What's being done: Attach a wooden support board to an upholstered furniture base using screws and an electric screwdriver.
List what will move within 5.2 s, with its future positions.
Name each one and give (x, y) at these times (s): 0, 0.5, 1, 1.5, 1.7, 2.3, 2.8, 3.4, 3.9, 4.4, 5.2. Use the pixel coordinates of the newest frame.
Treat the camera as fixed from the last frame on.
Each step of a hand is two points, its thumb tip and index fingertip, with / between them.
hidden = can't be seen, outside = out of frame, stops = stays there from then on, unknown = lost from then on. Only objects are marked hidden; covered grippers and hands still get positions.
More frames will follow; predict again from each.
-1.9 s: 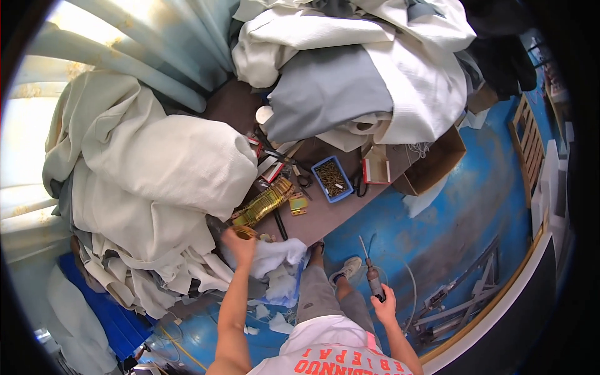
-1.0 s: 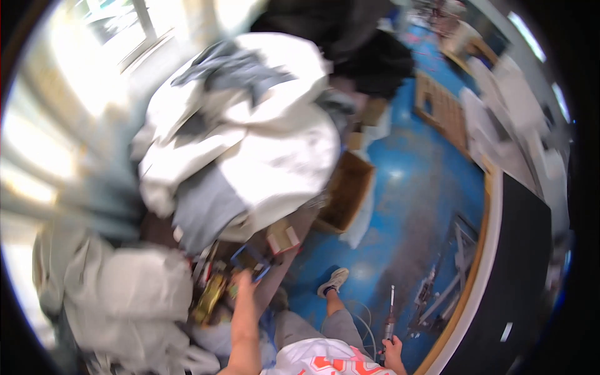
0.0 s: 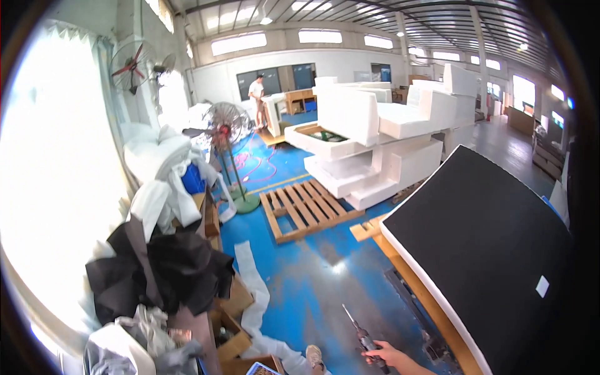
black electric screwdriver: (367, 341) (362, 289) (353, 230) (362, 237) hidden hidden hidden (350, 231) (361, 219) (364, 207) (367, 202)
small blue tray of screws: (262, 370) (280, 277) (296, 233) (307, 200) (315, 193) (336, 186) (362, 181) (387, 193) (418, 209) (422, 208) (427, 204)
notched wooden support board: (367, 229) (367, 229) (367, 229) (367, 229) (367, 229) (367, 229) (367, 229) (367, 229) (367, 229) (367, 229) (410, 210)
bunch of brass brackets: hidden hidden hidden hidden hidden hidden hidden (383, 186) hidden hidden (444, 198)
left hand: outside (272, 298)/(271, 296) (291, 253)/(293, 248) (301, 215)/(302, 207) (313, 198)/(314, 197) (330, 191)/(330, 193) (358, 184)/(357, 186) (382, 192)/(386, 196) (417, 210)/(418, 213) (425, 208)/(424, 212) (430, 191)/(431, 194)
right hand: (367, 353)/(366, 348) (357, 292)/(359, 291) (347, 234)/(349, 237) (357, 226)/(361, 227) (360, 204)/(363, 204) (371, 182)/(373, 182) (393, 177)/(395, 178) (352, 234)/(349, 238) (360, 224)/(358, 222) (362, 211)/(359, 214) (365, 204)/(362, 208)

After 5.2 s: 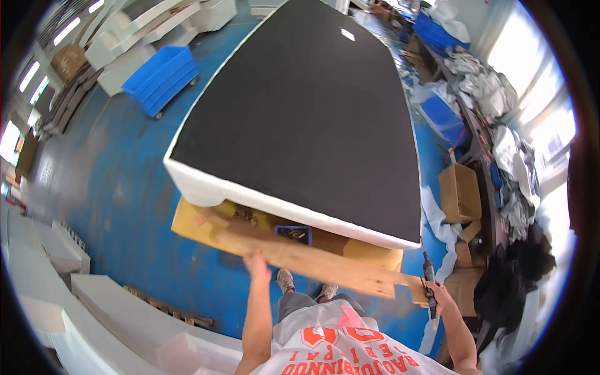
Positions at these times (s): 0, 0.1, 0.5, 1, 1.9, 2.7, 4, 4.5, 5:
black electric screwdriver: (429, 281) (426, 284) (397, 285) (386, 262) (368, 259) stops
notched wooden support board: (309, 262) (306, 275) (299, 256) (272, 246) (289, 283) (321, 231) (309, 223) (323, 227) (344, 234)
left hand: (260, 247)/(257, 245) (246, 262)/(241, 253) (234, 248)/(225, 233) (225, 232)/(200, 210) (192, 270)/(183, 251) (259, 239)/(277, 198) (290, 215)/(314, 213) (291, 220)/(303, 209) (287, 222)/(293, 208)
right hand: (428, 283)/(428, 283) (423, 285)/(423, 285) (400, 278)/(392, 278) (377, 268)/(388, 262) (373, 273)/(389, 257) (406, 241)/(396, 239) (417, 244)/(413, 244) (413, 243)/(409, 244) (406, 245)/(405, 243)

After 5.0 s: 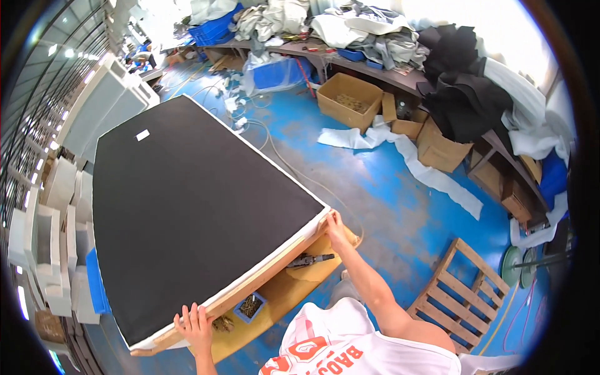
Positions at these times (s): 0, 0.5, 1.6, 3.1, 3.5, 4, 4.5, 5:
notched wooden support board: (248, 286) (263, 276) (246, 290) (205, 311) (207, 308) (206, 306) (206, 306) (227, 298)
left hand: (212, 316)/(201, 309) (211, 318)/(199, 308) (220, 306)/(215, 300) (156, 338)/(144, 340) (158, 334)/(146, 337) (157, 335)/(146, 338) (158, 336)/(145, 337) (217, 301)/(213, 293)
right hand: (328, 213)/(327, 212) (326, 215)/(327, 213) (348, 211)/(353, 206) (254, 279)/(239, 268) (257, 274)/(240, 263) (256, 273)/(238, 262) (254, 274)/(236, 264) (237, 288)/(224, 277)

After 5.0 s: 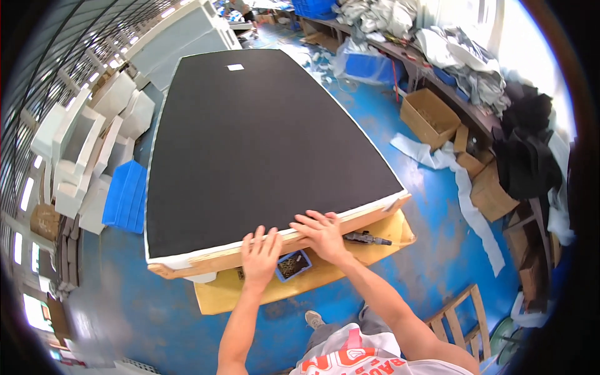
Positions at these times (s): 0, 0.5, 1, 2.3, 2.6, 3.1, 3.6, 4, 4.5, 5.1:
black electric screwdriver: (366, 238) (366, 235) (400, 308) (417, 285) (422, 296) (418, 296) (417, 294) (417, 295) (417, 293) (422, 287)
notched wooden support board: (286, 247) (299, 239) (297, 243) (281, 240) stops
left hand: (276, 247)/(276, 236) (276, 245)/(274, 235) (273, 248)/(271, 237) (288, 270)/(275, 266) (297, 263)/(279, 260) (283, 265)/(277, 261) (288, 258)/(285, 259) (277, 262)/(278, 266) (270, 264)/(273, 262) (271, 260)/(275, 256)
right hand: (301, 240)/(294, 224) (358, 240)/(360, 226) (399, 307)/(394, 308) (426, 287)/(418, 288) (427, 298)/(420, 297) (422, 301)/(415, 299) (423, 300)/(417, 297) (423, 300)/(416, 297) (422, 301)/(415, 298) (418, 306)/(416, 284)

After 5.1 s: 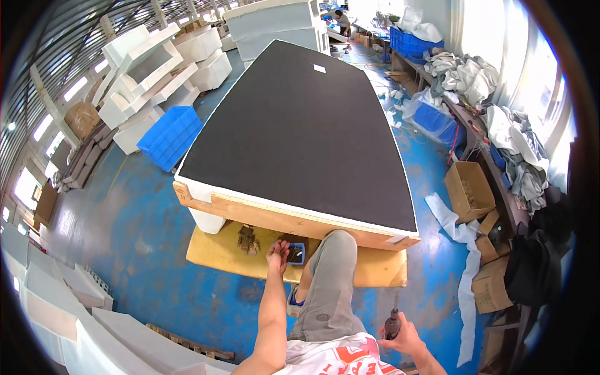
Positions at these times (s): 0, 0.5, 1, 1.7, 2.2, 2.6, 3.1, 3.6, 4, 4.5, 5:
black electric screwdriver: (392, 326) (358, 322) (352, 321) (355, 322) (352, 313) (351, 305) (355, 308) (377, 317) (383, 323) (405, 328) (409, 341)
single brass bracket: hidden hidden hidden hidden hidden hidden hidden hidden (243, 239) (388, 263) (360, 269)
brass screw: hidden (297, 257) (307, 279) (311, 279) (311, 256) (313, 245) (319, 246) (357, 262) (373, 266) (426, 274) (437, 297)
left hand: (275, 241)/(280, 240) (293, 256)/(299, 254) (305, 273)/(307, 275) (313, 278)/(317, 280) (341, 311)/(353, 295) (349, 309)/(354, 290) (321, 291)/(323, 291) (257, 255)/(246, 258) (245, 248)/(242, 252) (375, 266)/(375, 272) (358, 269)/(349, 259)
right hand: (380, 340)/(389, 319) (351, 337)/(353, 305) (345, 336)/(346, 306) (349, 339)/(349, 308) (348, 329)/(355, 290) (340, 325)/(364, 277) (347, 324)/(354, 285) (368, 331)/(374, 299) (373, 333)/(383, 306) (393, 335)/(411, 313) (399, 344)/(417, 329)

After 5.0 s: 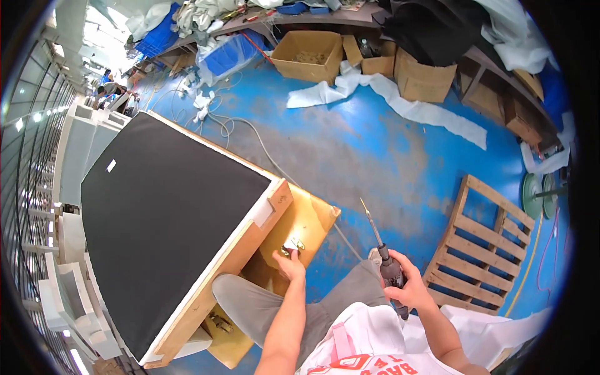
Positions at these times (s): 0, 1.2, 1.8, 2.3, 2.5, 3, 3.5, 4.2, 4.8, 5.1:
black electric screwdriver: (392, 274) (360, 264) (343, 258) (330, 245) (321, 246) (314, 240) (315, 240) (312, 238) (307, 233) (305, 232)
single brass bracket: (292, 247) (260, 216) stops
brass screw: (363, 203) (314, 209) (292, 209) (279, 209) (270, 213) (267, 207) (267, 207) (266, 206) stops
left hand: (291, 250)/(276, 254) (260, 216)/(252, 216) (257, 214)/(242, 216) stops
right hand: (382, 293)/(386, 252) (352, 284)/(352, 246) (338, 274)/(333, 242) (325, 260)/(319, 231) (319, 259)/(311, 234) (314, 253)/(306, 228) (315, 253)/(306, 228) (311, 250)/(303, 227) (310, 245)/(300, 225) (309, 243)/(298, 222)

